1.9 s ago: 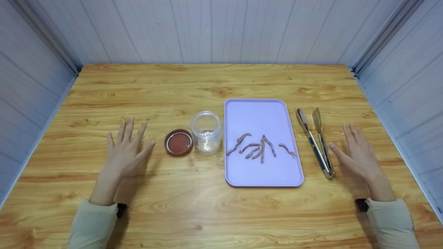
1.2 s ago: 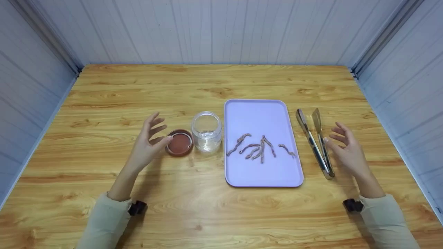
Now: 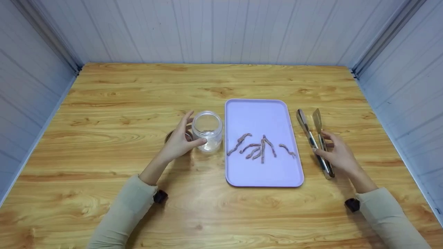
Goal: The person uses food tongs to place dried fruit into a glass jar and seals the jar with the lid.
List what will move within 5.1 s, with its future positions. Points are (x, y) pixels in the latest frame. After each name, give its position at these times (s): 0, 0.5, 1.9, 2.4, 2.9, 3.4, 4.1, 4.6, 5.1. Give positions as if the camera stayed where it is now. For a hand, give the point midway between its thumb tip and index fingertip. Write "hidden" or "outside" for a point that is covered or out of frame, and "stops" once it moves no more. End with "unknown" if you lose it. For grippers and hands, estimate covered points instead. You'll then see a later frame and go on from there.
metal food tongs: (317, 144) (317, 143) (320, 131) (317, 131) (313, 135) (302, 138) (289, 140) stops
right hand: (315, 139) (314, 142) (325, 139) (323, 139) (320, 142) (310, 145) (297, 146) stops

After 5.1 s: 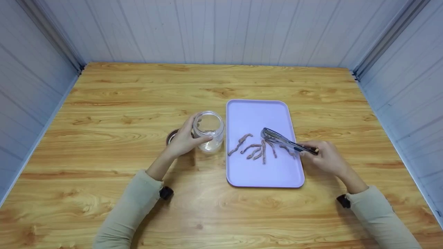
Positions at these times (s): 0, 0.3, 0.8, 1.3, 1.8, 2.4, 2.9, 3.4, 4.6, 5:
metal food tongs: (289, 142) (290, 142) (293, 141) (296, 136) (293, 128) (285, 114) (268, 106) (247, 104) (242, 112) (255, 112)
long bent dried fruit strip: (272, 147) (272, 147) (271, 147) (272, 141) (269, 134) (258, 121) (241, 113) (220, 110) hidden hidden
right hand: (297, 148) (297, 148) (302, 147) (305, 142) (303, 134) (295, 120) (279, 112) (256, 109) (252, 117) (264, 116)

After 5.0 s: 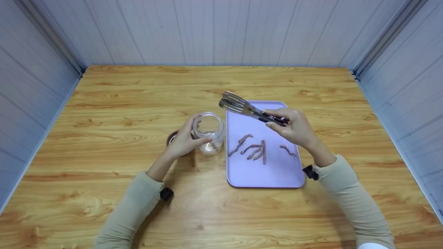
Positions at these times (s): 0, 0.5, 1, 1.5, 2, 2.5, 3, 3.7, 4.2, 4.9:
metal food tongs: (254, 112) (275, 120) (275, 136) (269, 143) (266, 144) (267, 146) (268, 144) (277, 132) (281, 120) (266, 114)
thin wavy dried fruit strip: (235, 150) (235, 150) (235, 150) (235, 150) (235, 150) (236, 150) (236, 148) (242, 133) (241, 120) (226, 113)
right hand: (263, 117) (283, 126) (281, 141) (276, 148) (275, 149) (274, 150) (277, 149) (286, 138) (290, 127) (275, 119)

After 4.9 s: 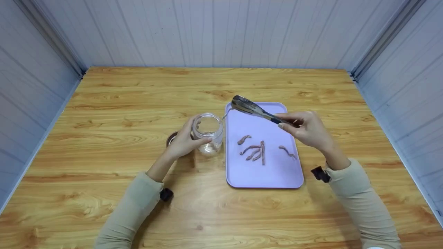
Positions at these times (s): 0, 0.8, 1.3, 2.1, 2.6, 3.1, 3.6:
metal food tongs: (266, 115) (244, 122) (241, 126) (256, 121) (277, 126) (289, 135) (291, 143)
thin wavy dried fruit strip: (226, 114) (208, 123) (208, 127) hidden hidden hidden hidden
right hand: (275, 120) (253, 127) (250, 130) (265, 127) (285, 132) (297, 139) (300, 147)

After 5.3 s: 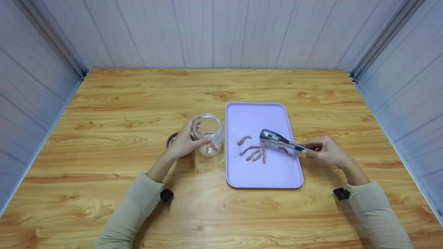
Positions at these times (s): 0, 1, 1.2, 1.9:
metal food tongs: (289, 144) (287, 131) (284, 127) (267, 116)
straight dried fruit strip: (264, 152) (259, 138) (255, 133) (238, 120)
right hand: (299, 149) (298, 136) (295, 132) (278, 123)

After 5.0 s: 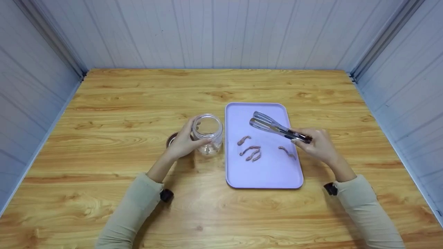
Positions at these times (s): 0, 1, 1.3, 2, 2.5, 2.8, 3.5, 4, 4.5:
metal food tongs: (280, 129) (275, 140) (274, 140) (274, 141) (274, 139) (275, 138) (281, 129) (281, 120) (272, 114)
short thick dried fruit strip: (243, 140) (243, 140) (243, 140) (242, 140) (242, 139) (243, 137) (247, 126) (243, 115) (232, 111)
right hand: (289, 135) (282, 143) (281, 143) (280, 145) (282, 143) (284, 142) (291, 135) (290, 126) (282, 122)

